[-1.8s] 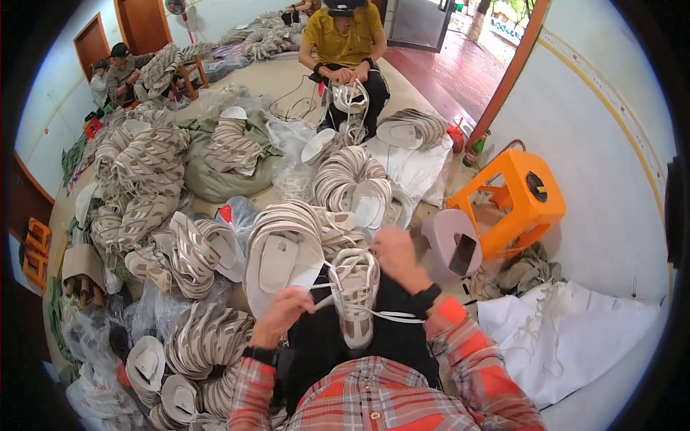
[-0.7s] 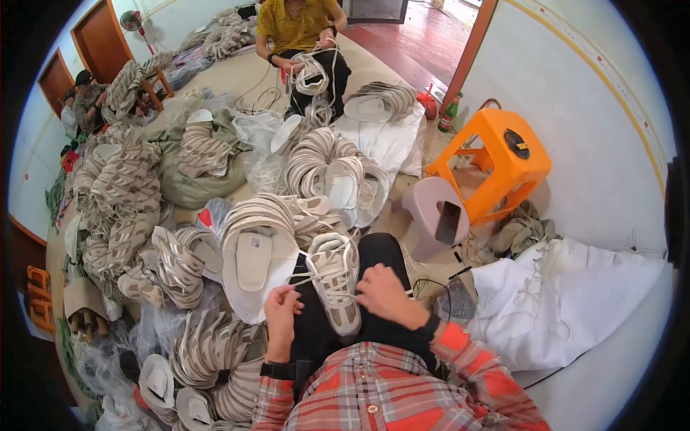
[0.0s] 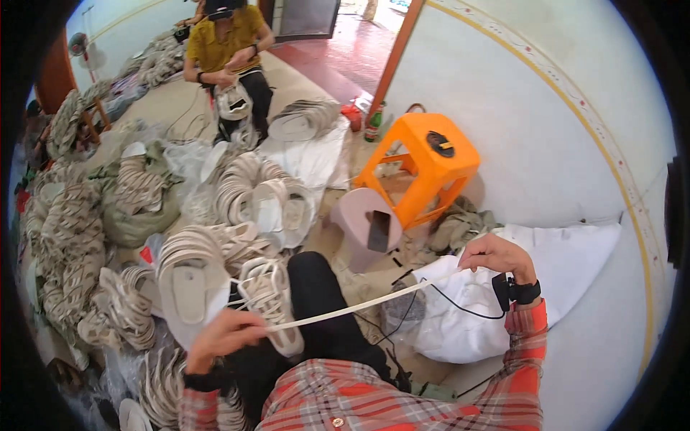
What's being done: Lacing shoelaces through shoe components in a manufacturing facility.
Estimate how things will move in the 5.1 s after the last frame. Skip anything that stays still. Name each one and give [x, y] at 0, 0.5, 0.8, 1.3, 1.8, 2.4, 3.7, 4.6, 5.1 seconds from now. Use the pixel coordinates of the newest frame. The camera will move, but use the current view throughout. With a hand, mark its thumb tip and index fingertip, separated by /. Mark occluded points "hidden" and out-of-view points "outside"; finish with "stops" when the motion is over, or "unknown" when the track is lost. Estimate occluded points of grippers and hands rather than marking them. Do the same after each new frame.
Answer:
white shoelace: [350, 309] [353, 331] [383, 347] [287, 330] [285, 323] [286, 325] [254, 313] [258, 322] [259, 314]
left hand: [265, 334]/[268, 334] [288, 365]/[289, 362] [332, 368]/[330, 364] [274, 338]/[275, 330] [275, 324]/[274, 306] [271, 317]/[280, 305] [162, 327]/[163, 330] [243, 324]/[246, 323] [253, 316]/[251, 316]
right hand: [461, 267]/[461, 267] [480, 248]/[481, 248] [470, 236]/[468, 229] [294, 307]/[294, 306] [294, 310]/[293, 306] [294, 306]/[296, 304] [306, 322]/[309, 316] [266, 324]/[265, 319] [270, 326]/[263, 311]

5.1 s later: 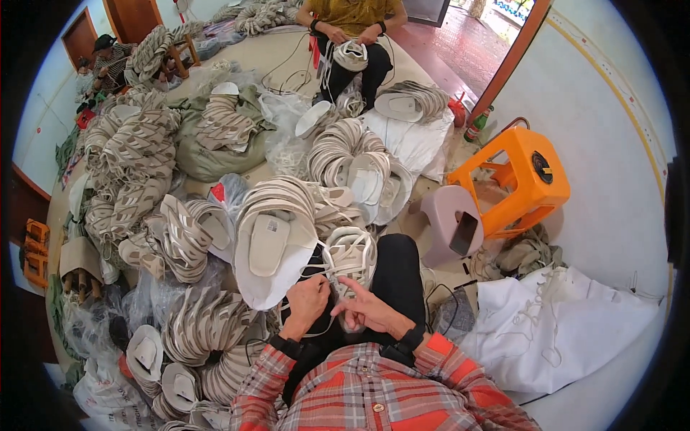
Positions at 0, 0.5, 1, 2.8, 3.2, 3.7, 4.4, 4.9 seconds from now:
white shoelace: [333, 282] [333, 280] [334, 275] [266, 300] [332, 280] [337, 275] [332, 270] [343, 270]
right hand: [345, 299]/[339, 280] [345, 293]/[335, 279] [347, 281]/[348, 273] [506, 202]/[497, 196] [438, 246]/[432, 247] [425, 271]/[420, 271] [380, 286]/[378, 286] [361, 278]/[359, 271]

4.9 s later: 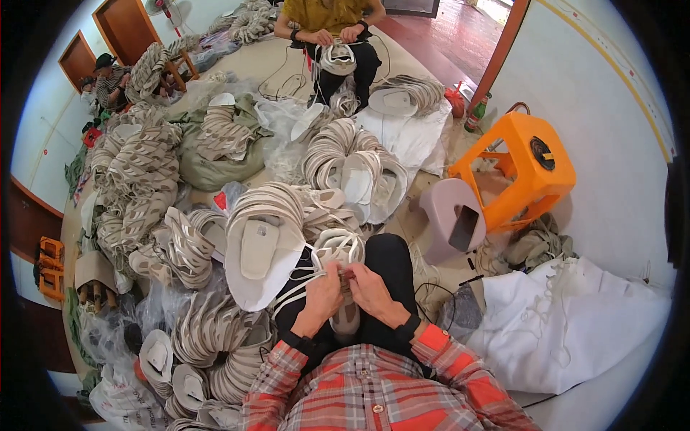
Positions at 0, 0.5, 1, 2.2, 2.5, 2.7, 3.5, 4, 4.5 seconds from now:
white shoelace: [333, 272] [332, 268] [379, 275] [412, 275] [410, 305] [377, 338] [355, 272] [353, 273] [307, 266]
left hand: [337, 284]/[332, 267] [334, 276]/[328, 265] [346, 333]/[342, 332] [338, 280]/[344, 264] [384, 321]/[388, 312] [365, 308]/[368, 302] [339, 278]/[348, 270] [345, 268]/[345, 272] [179, 248]/[180, 240]
right hand: [350, 279]/[348, 272] [346, 280]/[342, 267] [462, 276]/[457, 262] [539, 263]/[541, 258] [552, 254]/[552, 248] [415, 261]/[410, 261] [364, 275]/[365, 273] [358, 279]/[358, 275] [366, 302]/[371, 299]

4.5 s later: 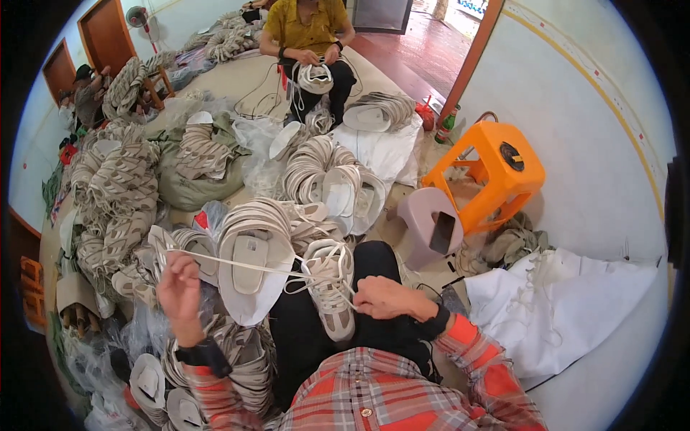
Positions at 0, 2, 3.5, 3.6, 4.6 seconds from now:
white shoelace: [302, 275] [315, 290] [360, 248] [361, 249] [398, 301]
left hand: [172, 264]/[172, 256] [306, 285]/[305, 285] [298, 296]/[303, 289] [299, 294]/[304, 287] [361, 315]/[370, 307]
right hand: [360, 306]/[364, 304] [321, 280]/[316, 276] [453, 176]/[446, 178] [460, 173]/[453, 174] [472, 238]/[471, 237]

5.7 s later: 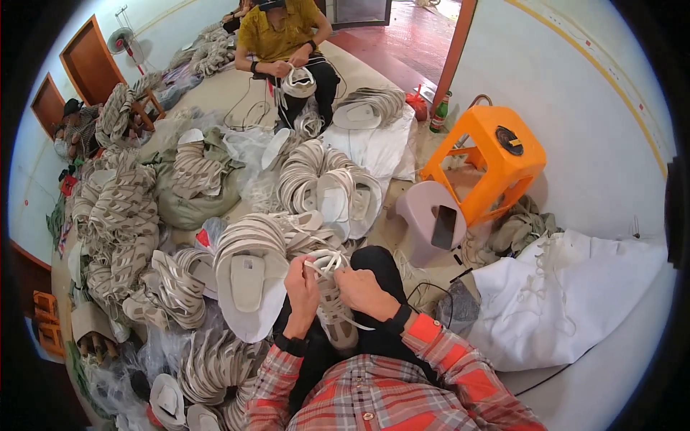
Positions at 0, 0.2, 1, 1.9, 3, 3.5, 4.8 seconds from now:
white shoelace: [328, 275] [327, 284] [337, 278] [320, 289] [341, 284] [324, 274] [332, 294]
left hand: [309, 267]/[310, 263] [297, 300]/[295, 294] [335, 281]/[336, 276] [283, 275]/[286, 283] [331, 292]/[332, 289] [311, 254]/[320, 260] [293, 283]/[279, 256]
right hand: [344, 284]/[344, 279] [349, 281]/[350, 278] [348, 280]/[349, 279] [355, 291]/[357, 287] [348, 312]/[342, 306] [328, 258]/[328, 255] [336, 265]/[337, 253]

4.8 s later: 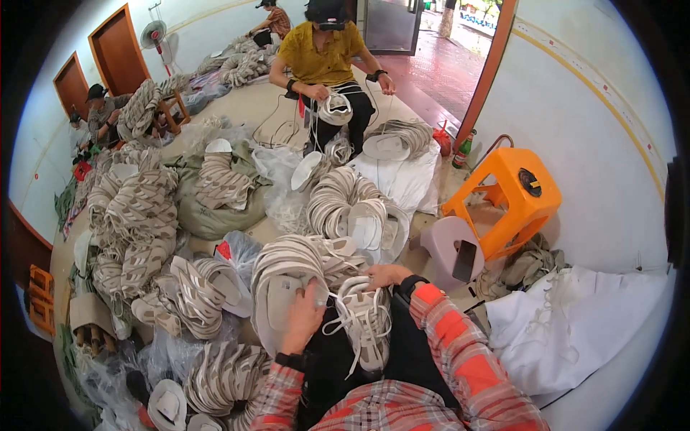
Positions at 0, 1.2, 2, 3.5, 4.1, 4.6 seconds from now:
beige sneaker upper: [364, 321] [291, 328] [303, 320] [304, 290] stops
strung stack of shoe uppers: [288, 272] [291, 282] [297, 278] [302, 260] stops
beige sneaker upper: hidden [361, 303] [366, 333] [373, 322] stops
left hand: [322, 306]/[311, 280] [271, 317]/[266, 298] [279, 302]/[260, 285] [356, 311]/[330, 293] [377, 337]/[336, 307] [358, 321]/[344, 301]
right hand: [363, 292]/[362, 280] [290, 321]/[280, 303] [378, 299]/[371, 299] [366, 283]/[360, 281] [373, 289]/[369, 280] [359, 298]/[357, 293]

